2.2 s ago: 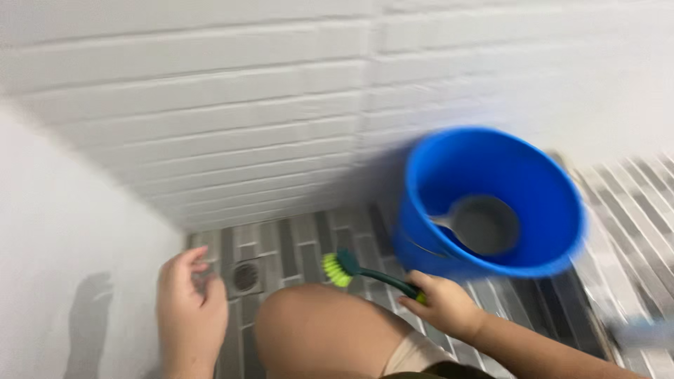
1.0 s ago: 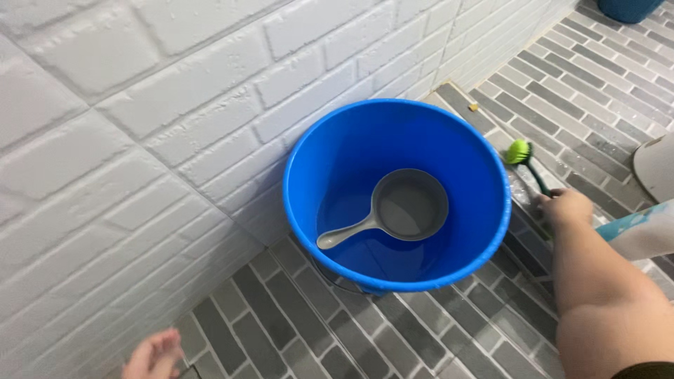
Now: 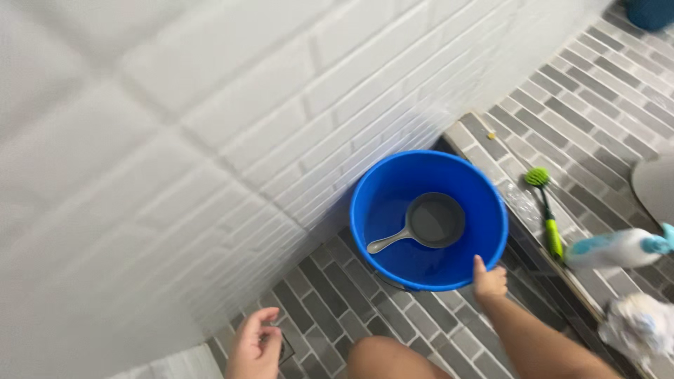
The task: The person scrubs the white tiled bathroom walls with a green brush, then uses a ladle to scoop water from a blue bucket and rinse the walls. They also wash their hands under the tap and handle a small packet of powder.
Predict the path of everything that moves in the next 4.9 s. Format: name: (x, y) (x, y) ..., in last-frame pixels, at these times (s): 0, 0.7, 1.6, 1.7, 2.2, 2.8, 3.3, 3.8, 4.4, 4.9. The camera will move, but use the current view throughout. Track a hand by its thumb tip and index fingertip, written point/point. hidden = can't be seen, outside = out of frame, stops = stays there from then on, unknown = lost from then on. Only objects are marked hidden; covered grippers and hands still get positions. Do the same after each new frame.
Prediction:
blue plastic bucket: (428, 221) (432, 242) outside outside stops
gray plastic water ladle: (431, 222) (431, 222) (431, 222) (431, 222) (431, 222) (431, 222) (431, 222) (431, 222) (431, 222) outside
left hand: (277, 332)/(274, 312) (411, 270)/(412, 260) outside outside outside outside outside outside outside outside
right hand: (472, 253)/(496, 267) (467, 304)/(467, 306) outside outside unknown

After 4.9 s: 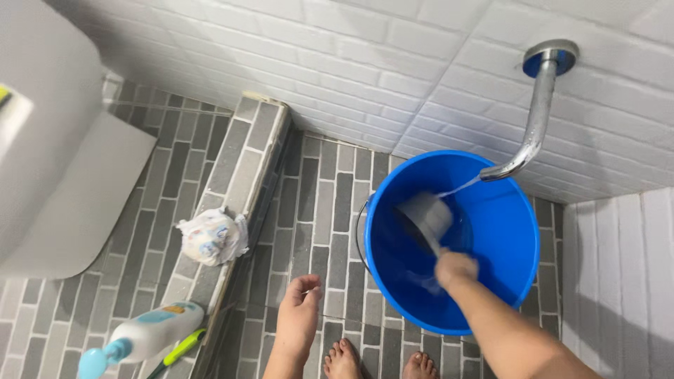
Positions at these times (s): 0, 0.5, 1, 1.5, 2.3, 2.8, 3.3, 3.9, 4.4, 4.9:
gray plastic water ladle: (425, 219) (513, 299) hidden hidden hidden hidden hidden hidden hidden hidden
left hand: (316, 290)/(318, 281) (350, 301)/(352, 289) outside unknown
right hand: (444, 259)/(444, 256) (520, 355)/(502, 344) unknown

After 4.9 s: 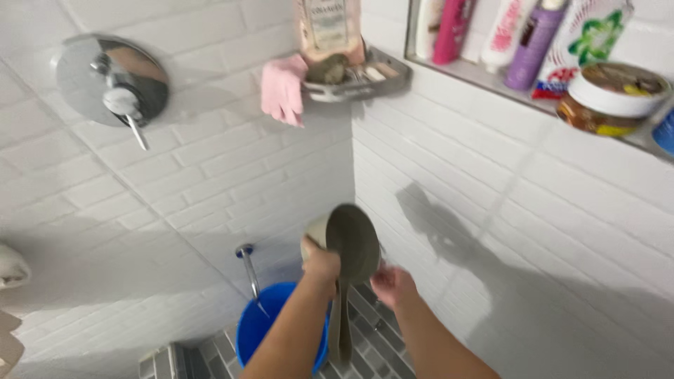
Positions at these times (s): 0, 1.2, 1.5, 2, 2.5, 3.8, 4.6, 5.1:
gray plastic water ladle: (344, 246) (396, 249) (405, 251) (420, 258) (416, 277) (383, 280) (310, 262) (322, 270)
left hand: (332, 254)/(302, 240) (383, 267)/(350, 229) (390, 270)/(357, 229) (405, 279)/(372, 234) (390, 295)/(366, 243) (358, 301)/(338, 239) (306, 283)/(303, 275) (322, 299)/(326, 297)
right hand: (389, 272)/(384, 268) (482, 269)/(468, 250) (513, 268)/(509, 260) (512, 286)/(499, 269) (474, 306)/(470, 292) (419, 307)/(413, 300) (328, 303)/(327, 324) (359, 327)/(361, 313)

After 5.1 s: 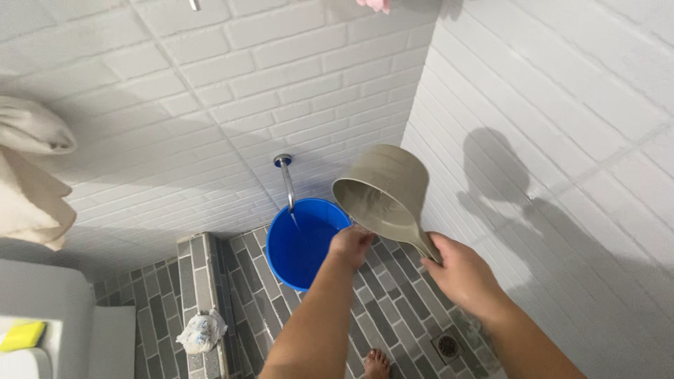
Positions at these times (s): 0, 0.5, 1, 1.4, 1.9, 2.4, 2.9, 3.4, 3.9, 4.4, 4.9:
gray plastic water ladle: (384, 195) (418, 213) (332, 248) (316, 234) (302, 249) (348, 237) (527, 271) (608, 144) (544, 91) (570, 179) outside
left hand: (361, 222)/(365, 222) (399, 244)/(402, 238) (316, 279)/(315, 279) (276, 299)/(276, 300) (268, 261)/(272, 261) (280, 231)/(284, 232) (443, 232)/(430, 223) (525, 78)/(496, 82) (456, 57)/(450, 77) (478, 87)/(463, 104) (562, 136)/(553, 165)
right hand: (419, 261)/(421, 246) (447, 286)/(452, 267) (354, 274)/(355, 276) (330, 249)/(331, 248) (322, 259)/(323, 262) (376, 278)/(375, 281) (557, 312)/(550, 313) (645, 222)/(622, 216) (592, 134)/(576, 140) (614, 233)/(589, 235) outside

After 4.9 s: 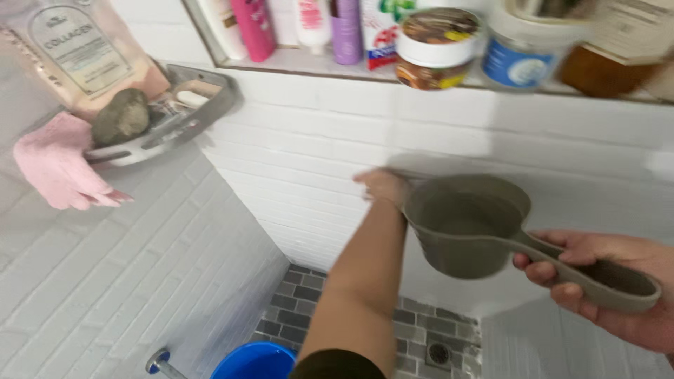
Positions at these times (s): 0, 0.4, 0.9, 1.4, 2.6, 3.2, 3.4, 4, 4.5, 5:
gray plastic water ladle: (470, 226) (542, 284) (489, 247) (418, 237) (429, 246) (483, 228) (470, 272) (320, 254) (325, 154) (365, 167)
left hand: (354, 177)/(369, 194) (365, 169)/(363, 186) (351, 155)/(356, 167) (338, 178)/(344, 194) (283, 169)/(279, 183) (346, 133)/(334, 152) (349, 165)/(352, 167) (304, 276)/(282, 255) (345, 181)/(283, 189) (417, 190)/(342, 207)
right hand: (554, 251)/(532, 253) (604, 308)/(587, 302) (577, 282)/(537, 271) (481, 259)/(469, 253) (479, 271)/(472, 262) (575, 261)/(542, 255) (533, 301)/(508, 289) (377, 307)/(361, 302) (394, 179)/(372, 160) (405, 178)/(392, 152)

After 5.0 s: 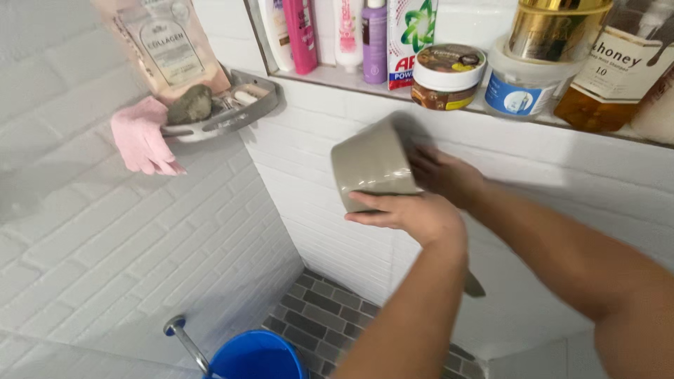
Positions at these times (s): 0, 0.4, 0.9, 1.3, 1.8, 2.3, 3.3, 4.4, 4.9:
gray plastic water ladle: (375, 171) (360, 212) (286, 309) outside (272, 363) (268, 348) (383, 217) (496, 306) outside
left hand: (418, 197)/(350, 201) (361, 242)/(323, 238) (300, 343)/(296, 337) outside outside outside/(257, 375) (364, 258)/(367, 252) (458, 328)/(463, 329) outside
right hand: (415, 191)/(407, 167) (394, 247)/(399, 243) (316, 297)/(312, 296) (345, 345)/(343, 343) (358, 326)/(354, 326) (354, 294)/(349, 296) (540, 201)/(521, 189) (495, 347)/(461, 336) outside

